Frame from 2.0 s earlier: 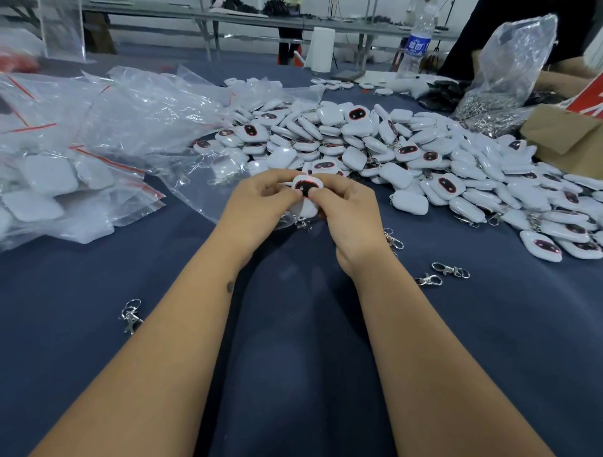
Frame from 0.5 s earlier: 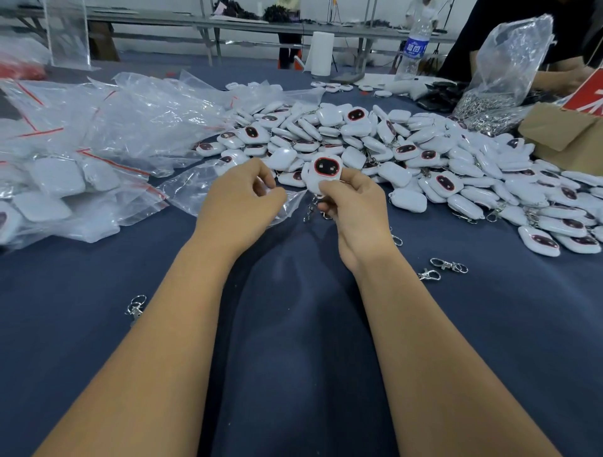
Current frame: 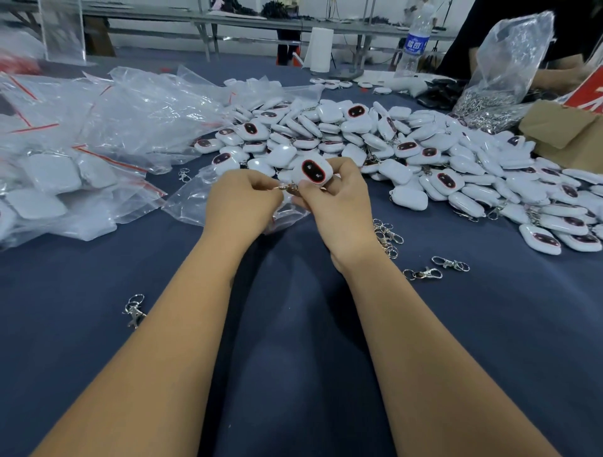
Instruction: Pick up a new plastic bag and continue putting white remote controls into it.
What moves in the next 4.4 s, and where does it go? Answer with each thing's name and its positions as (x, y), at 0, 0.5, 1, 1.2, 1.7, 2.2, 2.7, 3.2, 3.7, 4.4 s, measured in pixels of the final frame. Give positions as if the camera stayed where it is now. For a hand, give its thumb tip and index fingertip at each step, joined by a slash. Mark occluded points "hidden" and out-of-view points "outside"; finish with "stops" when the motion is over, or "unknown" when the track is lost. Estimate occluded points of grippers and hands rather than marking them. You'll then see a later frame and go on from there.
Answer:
clear zip bag with red seal: (217, 198) (215, 188) (217, 186) (216, 198) (187, 203) (194, 205) stops
white keychain remote: (312, 171) (288, 176) (229, 205) (207, 215) (177, 215) (184, 216) stops
white keychain remote: hidden hidden (335, 186) (334, 190) (329, 200) (299, 180) (295, 168) (301, 185) (302, 190) (296, 189)
left hand: (274, 194)/(288, 193) (273, 163)/(278, 160) (293, 166)/(301, 158) (267, 193)/(284, 179) (266, 184)/(249, 156) (307, 182)/(311, 180) (285, 173)/(289, 148) (292, 180)/(298, 160) (296, 189)/(304, 172) (286, 189)/(299, 174)
right hand: (301, 185)/(311, 172) (285, 181)/(283, 186) (287, 204)/(273, 212) (314, 199)/(297, 193) (324, 201)/(320, 183) (311, 179)/(310, 177) (310, 178)/(305, 167) (306, 185)/(304, 169) (305, 187)/(305, 177) (301, 191)/(299, 178)

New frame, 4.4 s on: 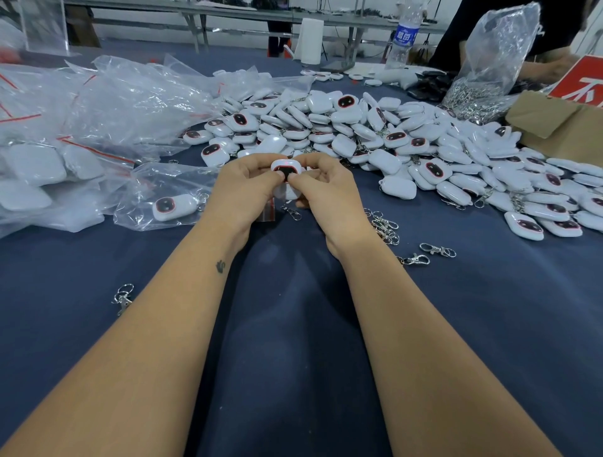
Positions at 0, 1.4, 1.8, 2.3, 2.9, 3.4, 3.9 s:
clear zip bag with red seal: (184, 196) (188, 194) (191, 191) (194, 190) (205, 188) (186, 184) (182, 185)
white keychain remote: (174, 207) (177, 207) (188, 206) (194, 203) (200, 200) (174, 196) (170, 195)
white keychain remote: (285, 178) (326, 162) (307, 157) (280, 168) hidden hidden (219, 186)
left hand: (276, 179)/(289, 164) (270, 195)/(262, 184) (257, 176)/(267, 182) (262, 150)/(273, 153) (281, 180)/(289, 176) (269, 187)/(251, 194) (280, 178)/(298, 136)
right hand: (291, 181)/(288, 167) (313, 169)/(326, 157) (292, 163)/(296, 156) (272, 178)/(289, 174) (316, 182)/(300, 164) (299, 188)/(301, 169) (319, 172)/(330, 149)

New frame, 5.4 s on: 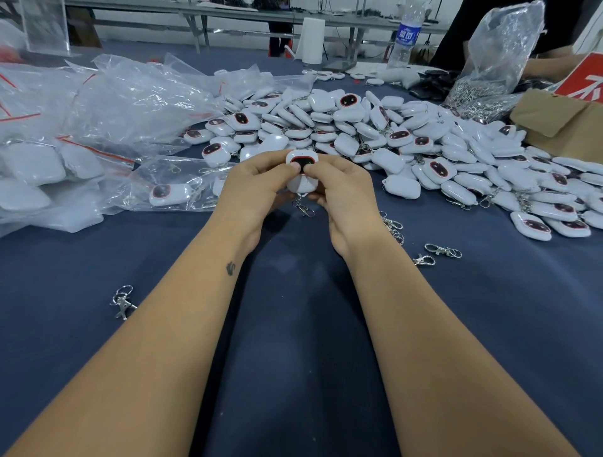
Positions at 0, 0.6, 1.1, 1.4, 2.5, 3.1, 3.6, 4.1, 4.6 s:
clear zip bag with red seal: (182, 184) (182, 184) (182, 184) (182, 184) (195, 189) (188, 193) (195, 190) (200, 188) (178, 183)
white keychain remote: (171, 194) (171, 194) (171, 194) (171, 194) (196, 203) (197, 201) (197, 200) (193, 202) (151, 194)
white keychain remote: (220, 186) (220, 186) (220, 186) (220, 186) hidden hidden hidden hidden (184, 177)
white keychain remote: (301, 172) (301, 174) (298, 171) (301, 170) (321, 151) (284, 163) hidden hidden hidden
left hand: (294, 167)/(303, 156) (293, 170)/(299, 161) (292, 166)/(299, 159) (294, 167)/(300, 160) (274, 177)/(279, 186) (262, 144)/(272, 145) (275, 150)/(281, 155) (279, 163)/(283, 182) (272, 199)/(242, 192)
right hand: (304, 170)/(300, 164) (301, 172)/(295, 168) (290, 186)/(291, 164) (291, 188)/(294, 164) (305, 156)/(318, 149) (300, 183)/(295, 164) (284, 188)/(268, 187) (297, 190)/(284, 180) (305, 188)/(315, 159)

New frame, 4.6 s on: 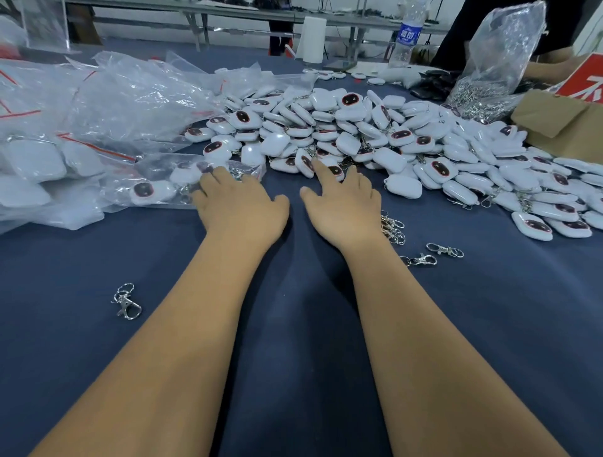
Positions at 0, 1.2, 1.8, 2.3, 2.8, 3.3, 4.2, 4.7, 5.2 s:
clear zip bag with red seal: (179, 181) (175, 181) (175, 181) (175, 181) (175, 181) (175, 181) (198, 189) stops
white keychain remote: (152, 192) (155, 191) (155, 191) (155, 191) (155, 191) (155, 191) (178, 203) (186, 203) (173, 201)
white keychain remote: (186, 175) (186, 174) (186, 174) (186, 174) (186, 174) (186, 174) (206, 181) (201, 181) (197, 180)
white keychain remote: (331, 171) (298, 167) (305, 172) (300, 169) (302, 164) (303, 164) (320, 150) (283, 171) (235, 183)
left hand: (274, 197)/(243, 191) (301, 178)/(310, 158) (297, 172)/(311, 162) (295, 167)/(306, 159) (294, 168)/(305, 159) (291, 169)/(306, 154) (280, 190)/(282, 182) (266, 156)/(269, 134) (266, 155)/(272, 140)
right hand: (307, 187)/(316, 158) (301, 170)/(296, 164) (309, 171)/(299, 173) (305, 172)/(295, 167) (297, 185)/(293, 167) (302, 178)/(293, 162) (307, 163)/(316, 153) (274, 181)/(289, 163) (270, 200)/(263, 218)

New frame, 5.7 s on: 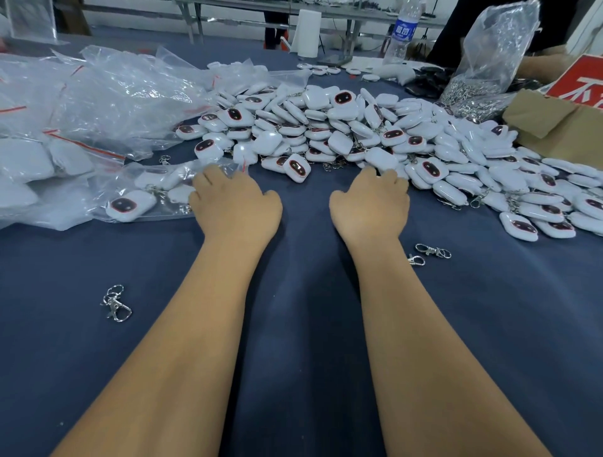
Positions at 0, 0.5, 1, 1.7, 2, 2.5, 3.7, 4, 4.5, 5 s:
clear zip bag with red seal: (168, 191) (165, 190) (165, 190) (165, 190) (165, 190) (165, 190) (165, 190) (165, 190) (167, 192) (184, 196)
white keychain remote: (130, 205) (131, 205) (131, 205) (131, 205) (131, 205) (131, 205) (131, 205) (131, 205) (131, 206) (163, 209)
white keychain remote: (151, 180) (151, 180) (151, 180) (151, 180) (151, 180) (151, 180) (151, 180) (151, 180) (152, 180) (181, 186)
white keychain remote: (174, 177) (174, 178) (174, 178) (174, 178) (174, 178) (174, 178) (174, 178) (174, 178) (177, 178) (188, 182)
white keychain remote: (393, 176) (303, 155) (286, 161) (295, 163) (296, 163) (292, 171) (292, 172) (295, 170) (312, 159) (298, 156)
left hand: (261, 192)/(239, 189) (287, 165)/(295, 152) (282, 158)/(287, 147) (288, 167)/(294, 150) (292, 167)/(299, 154) (287, 167)/(290, 157) (288, 168)/(291, 162) (289, 162)/(296, 153) (243, 184)/(239, 160) (254, 166)/(259, 144)
right hand: (348, 193)/(364, 181) (307, 161)/(296, 167) (304, 175)/(305, 163) (285, 177)/(292, 168) (287, 175)/(294, 169) (292, 166)/(288, 166) (293, 167)/(289, 166) (295, 164)/(290, 164) (306, 158)/(312, 158) (288, 162)/(290, 156)

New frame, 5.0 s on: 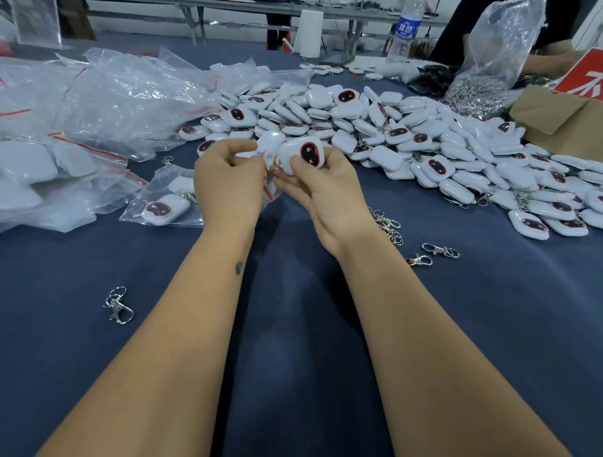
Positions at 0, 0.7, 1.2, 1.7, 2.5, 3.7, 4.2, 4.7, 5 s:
clear zip bag with red seal: (187, 196) (195, 197) (201, 197) (167, 195) stops
white keychain remote: (165, 209) (152, 209) (155, 210) (111, 212) stops
white keychain remote: (183, 186) (183, 186) (183, 186) (137, 186) (140, 180) stops
white keychain remote: (191, 183) (208, 189) (209, 190) (166, 187) stops
white keychain remote: (187, 201) (191, 210) (198, 211) (156, 209) stops
white keychain remote: (301, 155) (253, 181) (223, 198) (192, 199) (199, 199) stops
left hand: (257, 165)/(261, 143) (279, 167)/(293, 157) (285, 195)/(277, 187) (276, 181)/(271, 174) (291, 170)/(302, 162) (296, 173)/(309, 164) (294, 172)/(307, 164) (291, 167)/(300, 162) (293, 168)/(302, 160)
right hand: (291, 161)/(293, 155) (291, 204)/(277, 194) (299, 191)/(291, 160) (292, 194)/(289, 178) (309, 184)/(297, 157) (298, 166)/(292, 160) (301, 167)/(297, 160) (297, 166)/(291, 159) (293, 179)/(289, 160)

